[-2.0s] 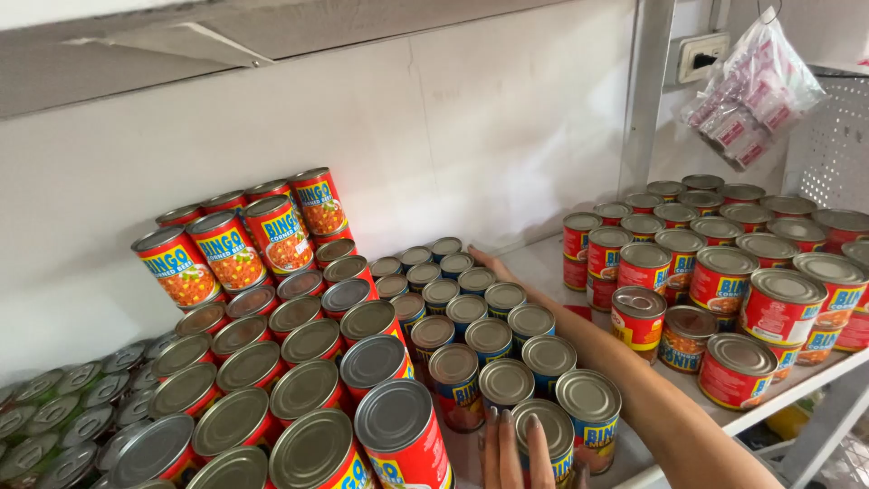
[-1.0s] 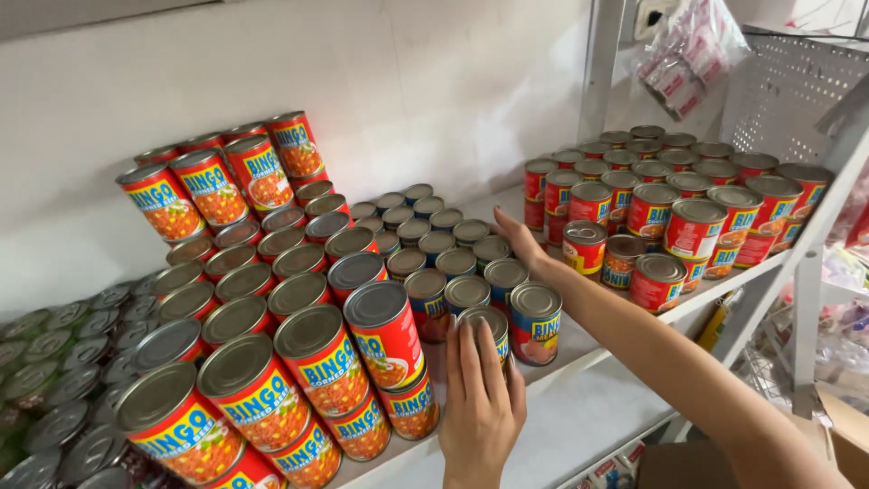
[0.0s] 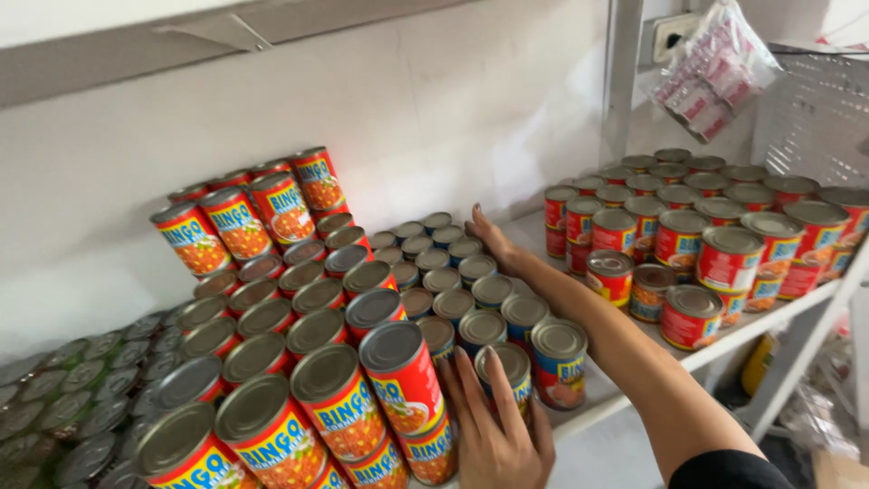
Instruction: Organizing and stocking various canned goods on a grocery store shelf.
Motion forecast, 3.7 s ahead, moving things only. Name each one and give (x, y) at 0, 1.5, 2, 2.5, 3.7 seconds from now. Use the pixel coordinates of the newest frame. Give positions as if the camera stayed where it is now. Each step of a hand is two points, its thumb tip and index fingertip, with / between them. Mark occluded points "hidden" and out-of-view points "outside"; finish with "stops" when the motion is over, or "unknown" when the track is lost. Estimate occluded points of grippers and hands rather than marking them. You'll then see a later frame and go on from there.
blue Bingo meat loaf can: (505, 378) (539, 349) (514, 364) (501, 349) (506, 349)
blue Bingo meat loaf can: (558, 363) (537, 304) (537, 304) (521, 298) (521, 303)
left hand: (532, 395)/(487, 353) (524, 410)/(505, 356) (530, 396)/(509, 357) (544, 412)/(523, 358) (538, 408)/(525, 363)
right hand: (475, 205)/(467, 223) (534, 385)/(572, 310) (551, 374)/(579, 320) (538, 286)/(535, 273) (549, 280)/(516, 295)

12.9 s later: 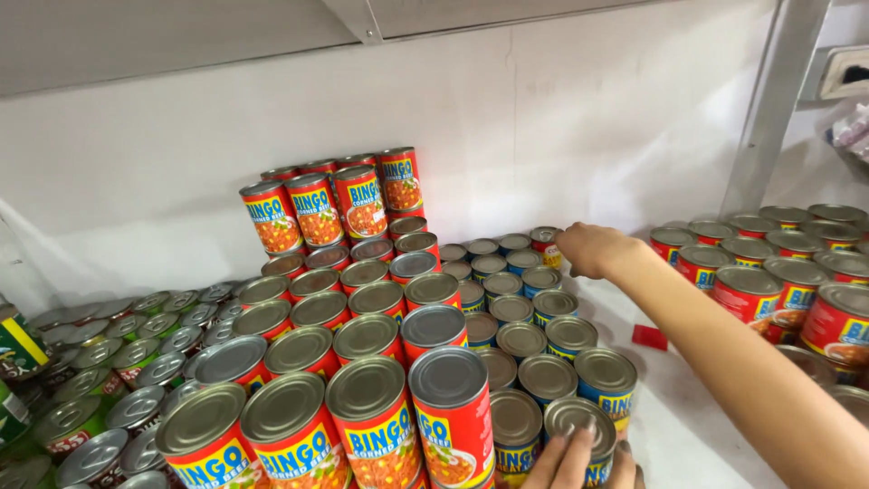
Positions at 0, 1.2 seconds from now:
left hand: (627, 461)/(618, 450) outside/(520, 461)
right hand: (573, 276)/(569, 253) (583, 469)/(620, 387)

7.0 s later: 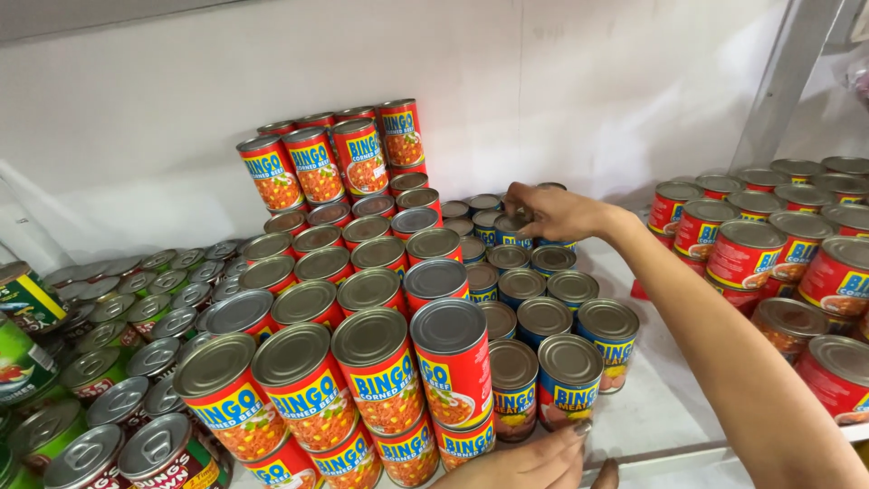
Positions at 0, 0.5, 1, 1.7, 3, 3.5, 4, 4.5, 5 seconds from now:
blue Bingo meat loaf can: (568, 382) (568, 382) (568, 382) (568, 382) (568, 382) (568, 382) (568, 382) (596, 383) (537, 390)
blue Bingo can: (513, 232) (513, 232) (520, 221) (544, 226) (540, 218) (539, 220) (556, 220) stops
right hand: (518, 238)/(511, 212) (519, 237)/(515, 213) (516, 242)/(513, 218) (527, 228)/(515, 207) (526, 238)/(516, 214) (526, 238)/(515, 215) (578, 199)/(568, 182) (596, 425)/(633, 329) (562, 436)/(577, 359)

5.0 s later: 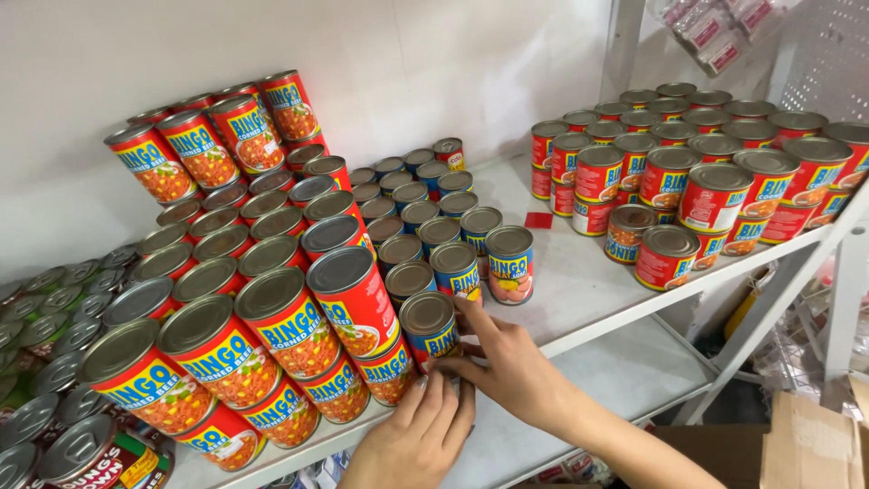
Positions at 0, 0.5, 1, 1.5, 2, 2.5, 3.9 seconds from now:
left hand: (455, 432)/(458, 383) (457, 413)/(463, 379) (454, 409)/(464, 378) (463, 408)/(482, 365) (473, 400)/(479, 343) (472, 403)/(474, 345) (476, 407)/(472, 353)
right hand: (442, 363)/(449, 296) (455, 354)/(449, 314) (454, 360)/(455, 318) (521, 175)/(514, 176) (490, 191)/(462, 229) (472, 150)/(458, 170) (419, 121)/(437, 143)

